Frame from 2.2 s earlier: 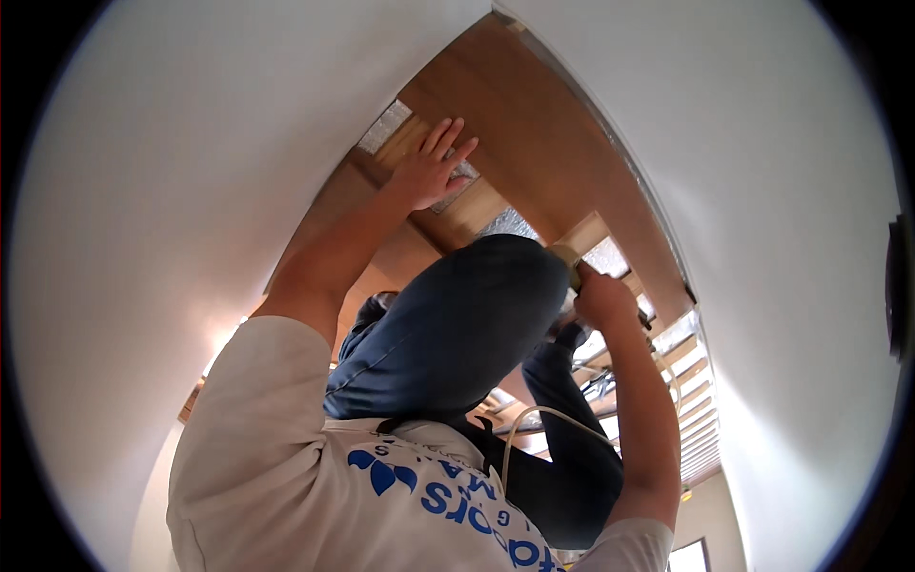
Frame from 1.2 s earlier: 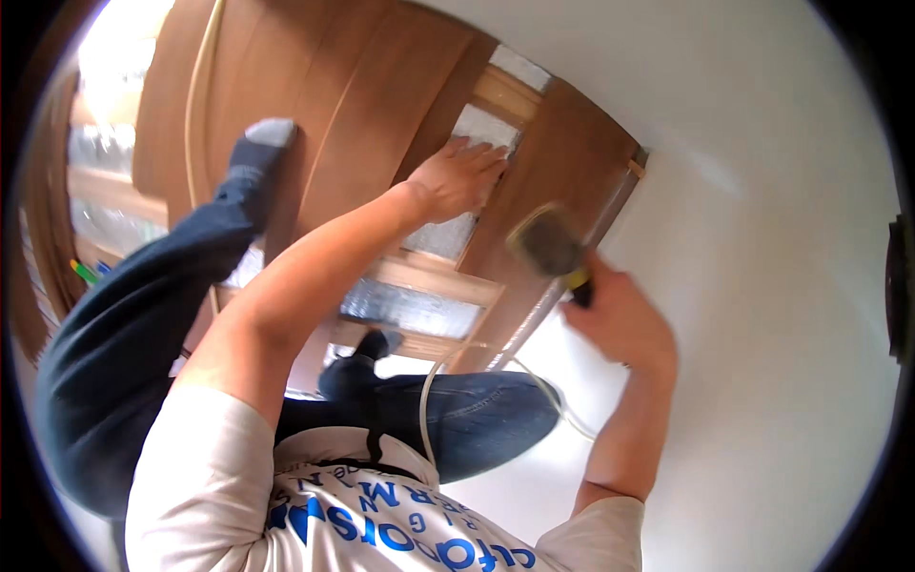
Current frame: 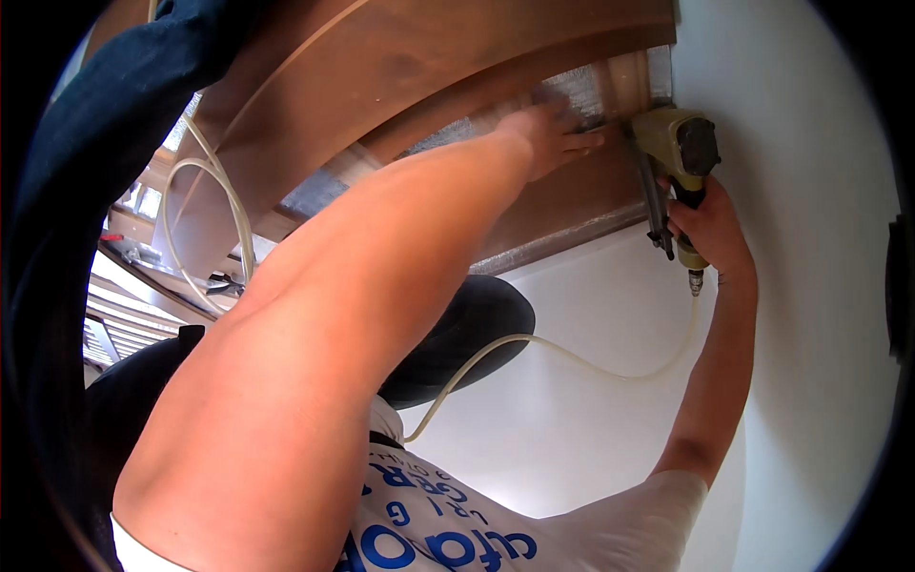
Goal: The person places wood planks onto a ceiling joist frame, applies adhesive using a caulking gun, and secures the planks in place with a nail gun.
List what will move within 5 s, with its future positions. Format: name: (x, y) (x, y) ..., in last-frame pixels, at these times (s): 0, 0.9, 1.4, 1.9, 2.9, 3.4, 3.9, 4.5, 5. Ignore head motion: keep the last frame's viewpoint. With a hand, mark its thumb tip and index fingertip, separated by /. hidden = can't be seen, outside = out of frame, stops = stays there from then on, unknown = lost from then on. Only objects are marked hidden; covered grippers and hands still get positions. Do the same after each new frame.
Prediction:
yellow-green pneumatic nail gun: (675, 160) (719, 189) (580, 206) (564, 195) (656, 242) (649, 319) (594, 354) (380, 537) (199, 546)
cream air hose: (536, 340) (533, 350) (463, 394) (466, 376) (473, 404) (702, 513) (721, 354) (151, 343) (34, 344)
left hand: (536, 159)/(586, 150) (532, 158)/(575, 151) (438, 197)/(480, 194) (439, 194)/(478, 194) (437, 180)/(473, 186) outside (491, 0)/(500, 22) (507, 23)/(506, 22) (538, 14)/(535, 7)
right hand: (674, 205)/(664, 177) (688, 221)/(697, 197) (568, 253)/(565, 218) (566, 246)/(567, 220) (625, 290)/(638, 273) (614, 349)/(616, 325) (572, 384)/(569, 372) (365, 536)/(356, 526) (174, 560)/outside

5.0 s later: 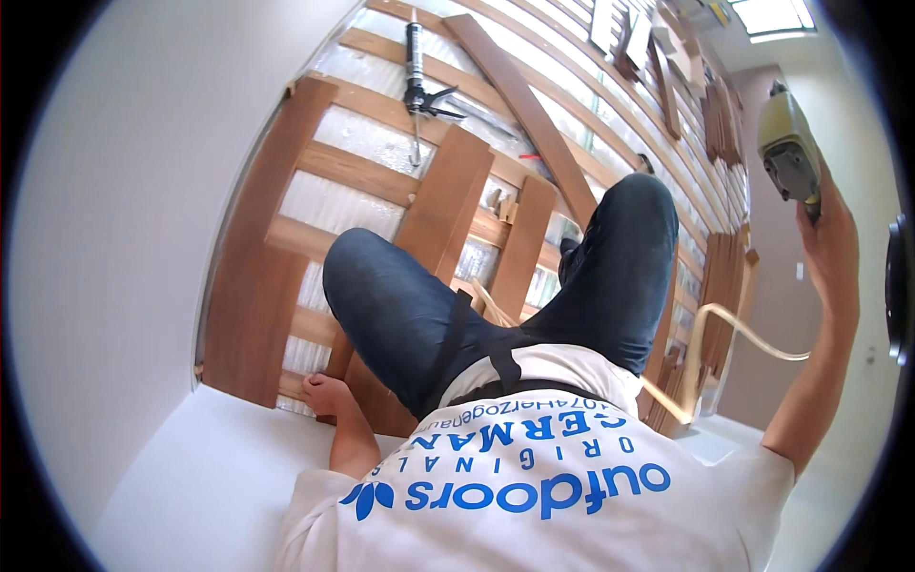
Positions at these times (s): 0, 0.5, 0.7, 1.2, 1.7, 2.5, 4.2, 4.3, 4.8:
yellow-green pneumatic nail gun: (789, 150) (727, 154) (689, 167) (615, 155) stops
brown wood plank: (526, 112) (526, 112) (526, 112) (526, 112) (533, 116) (585, 94) (518, 85) (536, 83) (557, 81)
caulking gun with adhesive tube: (415, 74) (415, 74) (415, 74) (415, 74) (415, 74) (415, 74) (445, 83) (431, 85) (408, 104)
cream air hose: (711, 310) (703, 286) (685, 290) (640, 247) (610, 246) hidden hidden hidden hidden
left hand: (309, 379)/(310, 380) (305, 389)/(306, 390) (301, 393)/(303, 397) (285, 402)/(276, 395) (437, 478)/(420, 479) (437, 200)/(422, 201) (439, 107)/(426, 100) (423, 114)/(405, 110) (400, 131)/(382, 125)
right hand: (805, 197)/(811, 143) (747, 179)/(738, 133) (707, 187)/(700, 157) (621, 161)/(619, 154) (569, 183)/(569, 184) (635, 150)/(631, 161) (623, 132)/(631, 146) (618, 124)/(626, 139) (589, 93)/(595, 104)

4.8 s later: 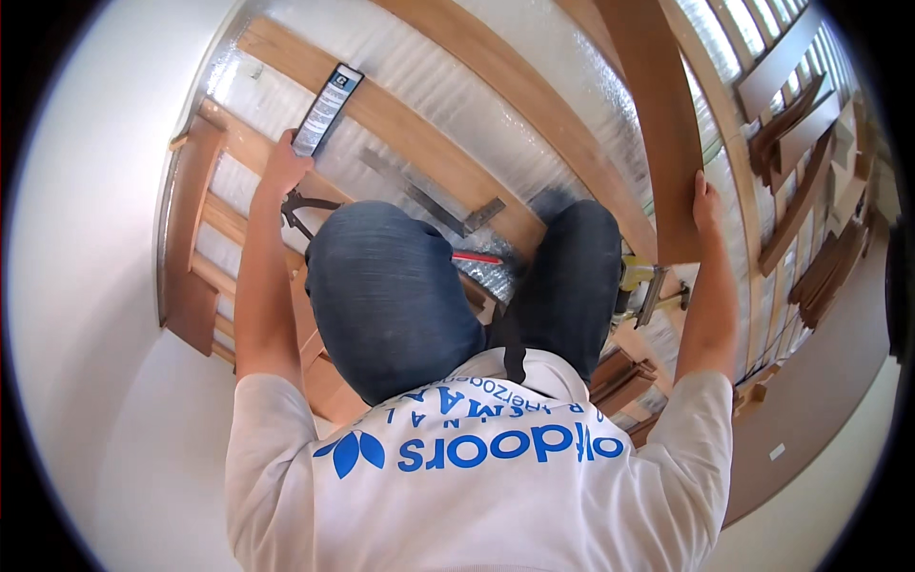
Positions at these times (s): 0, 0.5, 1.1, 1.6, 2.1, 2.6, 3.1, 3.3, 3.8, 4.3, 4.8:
brown wood plank: (666, 114) (629, 57) (629, 57) (629, 57) (629, 57) (629, 57) (629, 57) (593, 10) outside stops
caulking gun with adhesive tube: (315, 132) (311, 132) (312, 121) (365, 38) outside outside stops
metal try square: (433, 204) (433, 204) (443, 213) (648, 134) (706, 125) (703, 107) (703, 107) (703, 107) hidden hidden hidden
red pencil: (476, 257) (456, 255) hidden hidden hidden (672, 98) (625, 40) (640, 53) (668, 8) outside outside
left hand: (309, 160)/(302, 135) (304, 160)/(298, 135) (299, 153)/(297, 131) (353, 81)/(349, 57) outside outside outside outside outside outside outside
right hand: (697, 172)/(699, 184) (459, 246)/(458, 222) (461, 247)/(465, 240) (615, 195)/(615, 185) (690, 164)/(701, 157) (677, 107)/(676, 103) (621, 45)/(623, 45) (637, 50)/(635, 56) outside outside outside

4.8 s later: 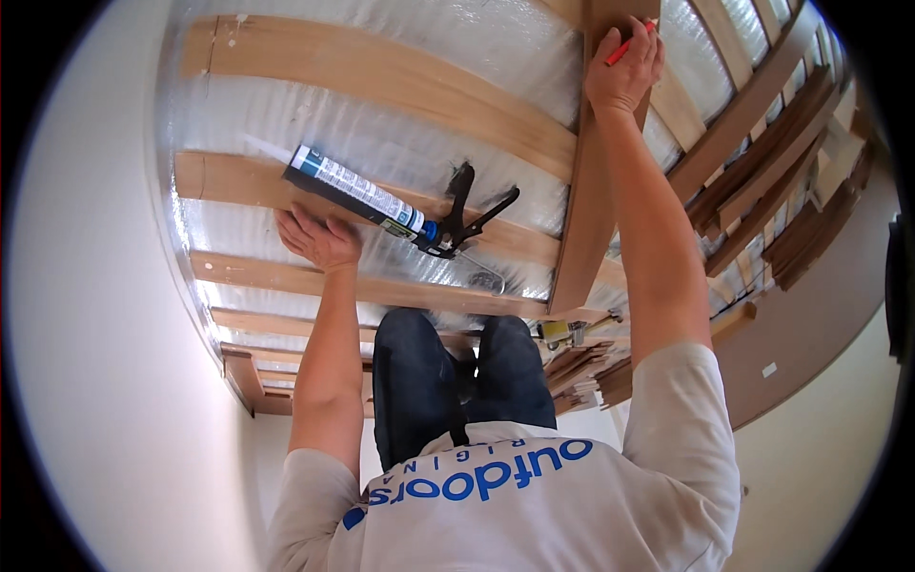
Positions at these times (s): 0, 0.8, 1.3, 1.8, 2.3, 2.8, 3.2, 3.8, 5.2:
brown wood plank: (595, 172) (592, 133) (603, 117) (577, 213) (577, 213) (577, 213) (577, 213) hidden hidden
caulking gun with adhesive tube: (377, 204) (377, 204) (377, 204) (377, 204) (380, 196) hidden (621, 237) (431, 109) hidden
red pencil: (628, 46) (632, 44) (632, 45) (465, 14) hidden hidden hidden hidden hidden
left hand: (332, 213)/(292, 202) (336, 214)/(298, 204) (343, 207)/(303, 195) (384, 327)/(368, 316) (494, 348)/(487, 340) (448, 318)/(444, 310) (427, 329)/(425, 322) (544, 341)/(543, 336) (579, 337)/(580, 332)
right hand: (608, 30)/(628, 17) (613, 31)/(632, 15) (621, 29)/(637, 15) (451, 26)/outside (367, 120)/(385, 81) unknown

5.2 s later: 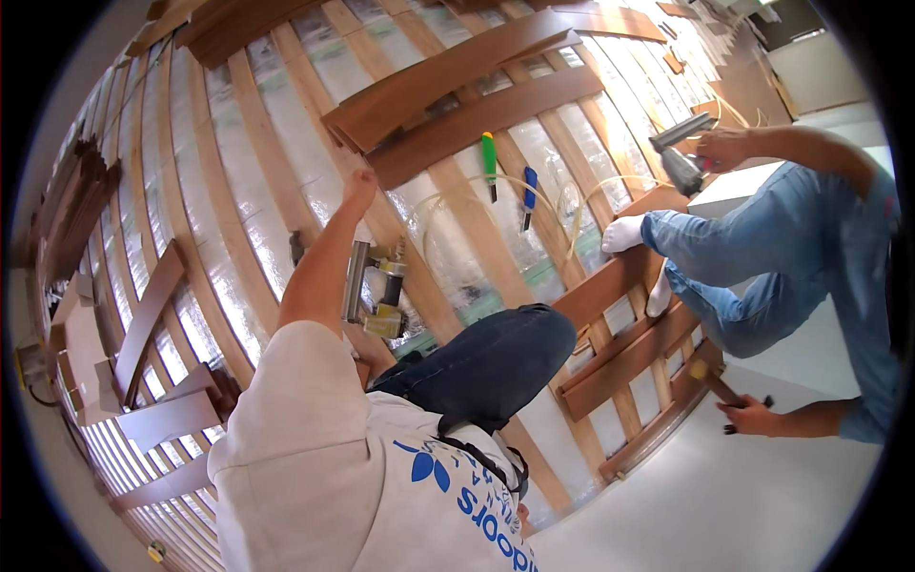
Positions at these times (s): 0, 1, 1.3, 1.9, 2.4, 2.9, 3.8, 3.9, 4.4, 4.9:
red pencil: hidden (574, 463) (516, 313) (576, 476) (508, 571) (483, 567) (448, 558) (472, 554) hidden hidden
brown wood plank: (443, 76) (459, 122) (484, 159) (515, 330) (506, 436) (503, 458) (567, 479) (579, 471) (596, 443) (595, 439)
left hand: (373, 176)/(371, 171) (383, 213)/(386, 213) (435, 273)/(443, 263) (449, 164)/(477, 174) (532, 202)/(539, 200) (583, 279)/(581, 283) (627, 417)/(616, 416) (630, 412)/(619, 412) (632, 406)/(618, 398) (639, 407)/(626, 395)
right hand: (517, 500)/(519, 504) (570, 452)/(579, 448) (505, 300)/(519, 289) (548, 477)/(559, 452) (489, 570)/(496, 564) (435, 567)/(426, 567) (458, 554)/(449, 551) (482, 549)/(473, 546) (474, 529)/(463, 531) (477, 520)/(464, 521)

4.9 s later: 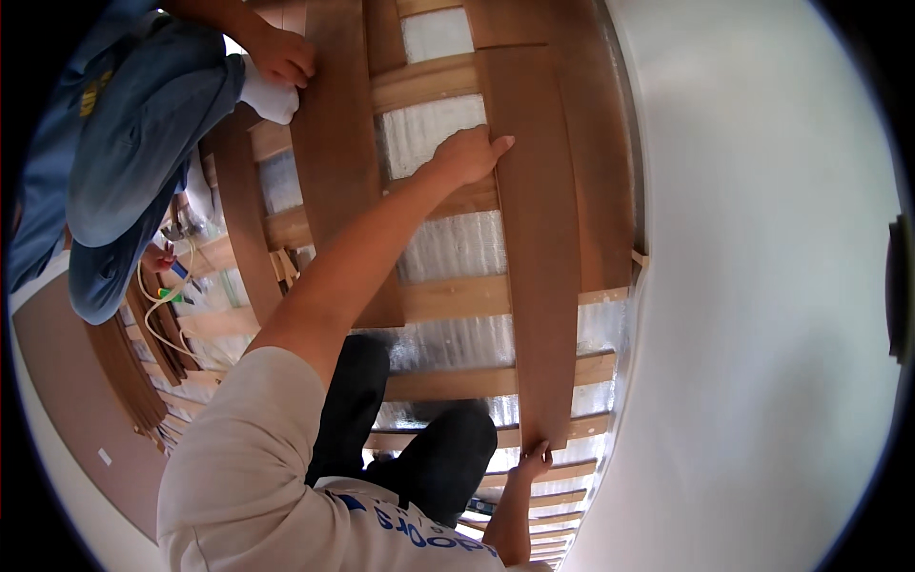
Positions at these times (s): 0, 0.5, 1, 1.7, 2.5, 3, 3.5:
red pencil: hidden hidden (561, 422) (543, 334) (531, 330) (508, 348) hidden
brown wood plank: (540, 243) (532, 256) (538, 243) (535, 180) (526, 219) (555, 280) (555, 280)
left hand: (513, 138)/(485, 150) (509, 134)/(488, 147) (497, 153)/(475, 157) (551, 217)/(527, 216) (548, 160)/(530, 160) (341, 304)/(345, 297) (274, 346)/(283, 342)
right hand: (548, 441)/(547, 443) (548, 440)/(549, 443) (549, 405)/(574, 399) (532, 321)/(535, 311) (521, 326)/(525, 314) (506, 349)/(525, 336) (459, 506)/(462, 512)

